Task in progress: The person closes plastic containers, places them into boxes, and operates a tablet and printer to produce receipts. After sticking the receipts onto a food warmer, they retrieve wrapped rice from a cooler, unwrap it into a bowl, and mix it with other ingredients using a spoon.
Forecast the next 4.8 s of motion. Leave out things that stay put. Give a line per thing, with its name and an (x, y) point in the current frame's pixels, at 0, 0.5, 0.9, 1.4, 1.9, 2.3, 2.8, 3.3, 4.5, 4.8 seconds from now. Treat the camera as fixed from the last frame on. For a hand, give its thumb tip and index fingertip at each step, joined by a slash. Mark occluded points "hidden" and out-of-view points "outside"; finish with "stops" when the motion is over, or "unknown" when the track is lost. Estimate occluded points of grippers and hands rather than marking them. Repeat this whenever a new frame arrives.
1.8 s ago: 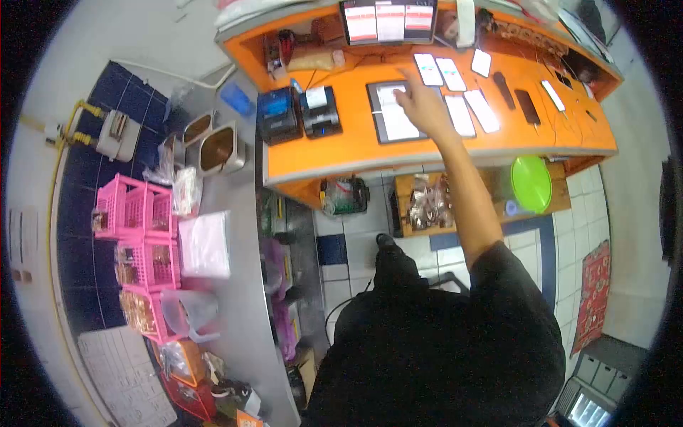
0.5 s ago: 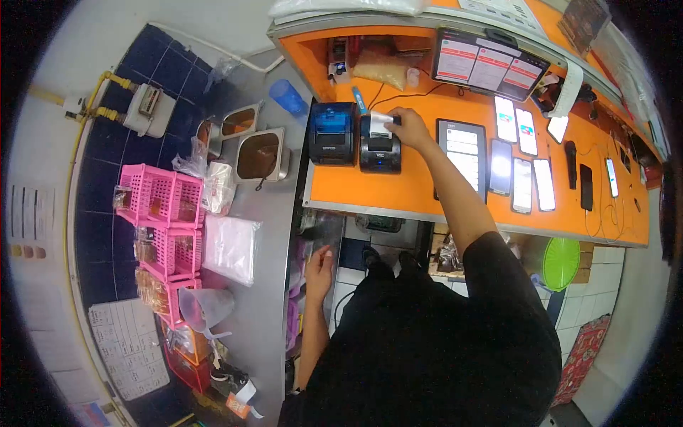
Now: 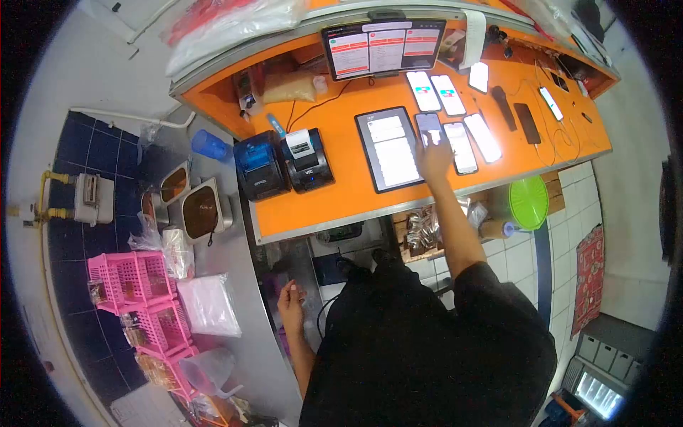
white printed receipt: (300, 143) (300, 143) (300, 143) (298, 137) (286, 129) (285, 126) (446, 166) (456, 179) outside outside
left hand: (293, 283)/(295, 279) (308, 280)/(308, 276) (313, 277)/(313, 271) (300, 290)/(299, 284) (324, 195)/(320, 187) (330, 192)/(324, 186) (334, 193)/(328, 184) (354, 248)/(349, 246) outside outside
right hand: (416, 143)/(424, 131) (433, 148)/(438, 135) (330, 120)/(341, 120) (293, 128)/(303, 125) (281, 104)/(285, 105) (286, 109)/(290, 107) (460, 158)/(456, 147) (438, 151)/(435, 132) outside outside

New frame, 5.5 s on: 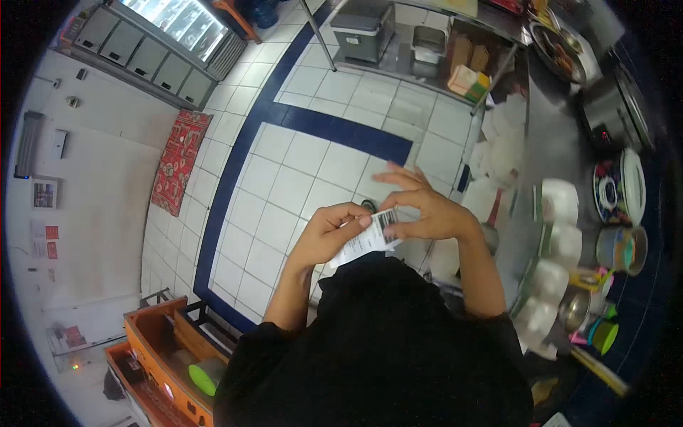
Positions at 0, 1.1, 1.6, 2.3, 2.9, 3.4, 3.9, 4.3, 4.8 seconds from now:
white printed receipt: (366, 237) outside outside outside outside outside outside hidden hidden
left hand: (365, 214)/(370, 215) outside outside outside unknown
right hand: (388, 222)/(384, 204) outside outside outside unknown

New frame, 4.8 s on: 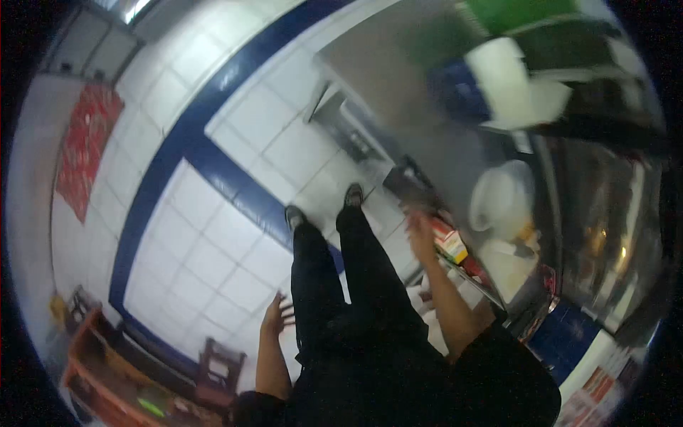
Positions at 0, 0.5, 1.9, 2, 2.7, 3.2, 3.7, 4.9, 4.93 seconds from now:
grey cooler lid: (361, 126) (394, 111) (334, 62) stops
rice ball in red-printed wrapper: hidden hidden (383, 108) (383, 107) (394, 111) (395, 112) (374, 109) (305, 196) (306, 195)
left hand: (277, 289)/(286, 294) (342, 290)/(325, 276) (345, 286)/(331, 275) (345, 286)/(331, 276) (345, 284)/(331, 275) (344, 285)/(331, 275) (342, 279)/(329, 273) (307, 195)/(309, 190) (307, 195)/(308, 190)
right hand: (409, 217)/(407, 217) (418, 137)/(417, 146) (366, 98)/(372, 90) (366, 99)/(373, 91) (376, 102)/(384, 95) (373, 100)/(381, 94) (376, 100)/(376, 99) (370, 106)/(371, 96) (370, 106)/(371, 96)

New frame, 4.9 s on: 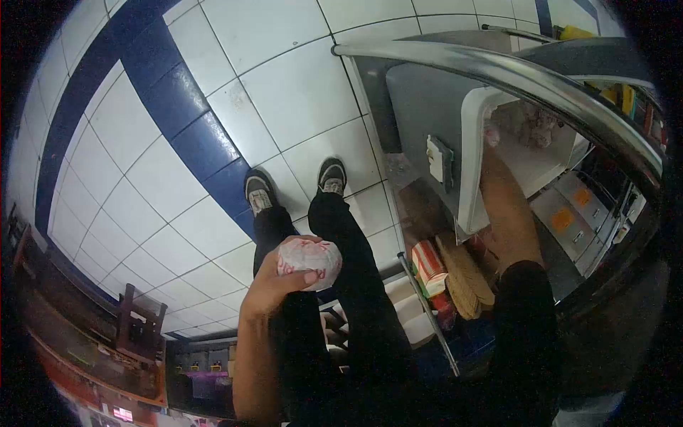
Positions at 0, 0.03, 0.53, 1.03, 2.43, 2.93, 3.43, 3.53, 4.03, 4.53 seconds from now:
rice ball in red-printed wrapper: (309, 263) (311, 263) (339, 274) (332, 199) (243, 144) (236, 154) (233, 155) (235, 153) (248, 146) (259, 148)
rice ball in red-printed wrapper: (491, 133) (491, 134) (523, 155) (529, 145) hidden hidden hidden hidden hidden hidden
left hand: (317, 275)/(317, 240) (318, 276)/(317, 240) (342, 284)/(339, 243) (331, 218)/(335, 154) (222, 147)/(233, 125) (211, 158)/(223, 134) (209, 159)/(221, 133) (211, 157)/(222, 131) (230, 148)/(239, 121) (248, 147)/(254, 121)
right hand: (463, 95)/(473, 83) (464, 96)/(474, 83) (544, 155)/(525, 129) (548, 145)/(554, 128) unknown

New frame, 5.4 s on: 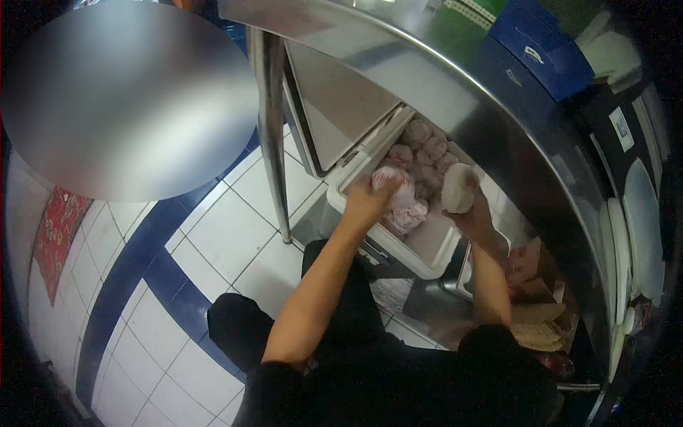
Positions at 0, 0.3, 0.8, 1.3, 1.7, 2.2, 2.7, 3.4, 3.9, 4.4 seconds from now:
grey cooler lid: (336, 107) (336, 107) (357, 86) (403, 208) (425, 230) (458, 265) (458, 265) hidden hidden hidden
white paper rice wrapper: (459, 188) (371, 248) (243, 320) (228, 369) hidden hidden hidden hidden hidden hidden
left hand: (397, 183)/(379, 179) (371, 239)/(370, 223) (231, 315)/(233, 294) (170, 339)/(223, 314) unknown
right hand: (463, 192)/(456, 181) (416, 220)/(404, 212) (288, 115)/(313, 79) (455, 244)/(442, 241) unknown

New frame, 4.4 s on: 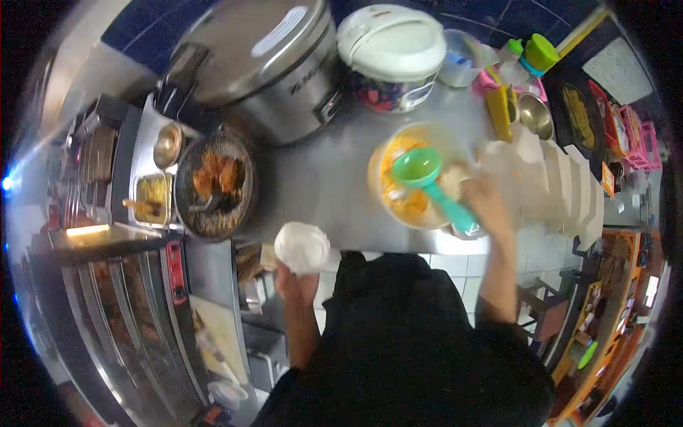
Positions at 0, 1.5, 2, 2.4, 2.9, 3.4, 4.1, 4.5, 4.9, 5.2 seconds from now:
white paper rice wrapper: (302, 248) (377, 195) (370, 196) (382, 202) (392, 199) (376, 200) (339, 173) (320, 204) (296, 220) (274, 258)
clear plastic bowl with orange food: (418, 176) (363, 189) stops
green plastic scoop: (429, 181) (355, 219) stops
left hand: (271, 258)/(290, 232) (344, 174)/(337, 176) (344, 171)/(336, 173) (378, 182)/(372, 181) (380, 215)/(370, 193) (338, 192)/(341, 194) (278, 145)/(293, 149) (258, 177)/(270, 171) (227, 230)/(222, 214) (204, 245)/(216, 225)
right hand: (471, 180)/(466, 178) (411, 183)/(410, 182) (407, 185)/(404, 181) (371, 209)/(379, 179) (415, 181)/(392, 176) (408, 177)/(384, 180) (394, 209)/(398, 201) (358, 187)/(356, 170) (325, 202)/(325, 201) (295, 223)/(296, 218)

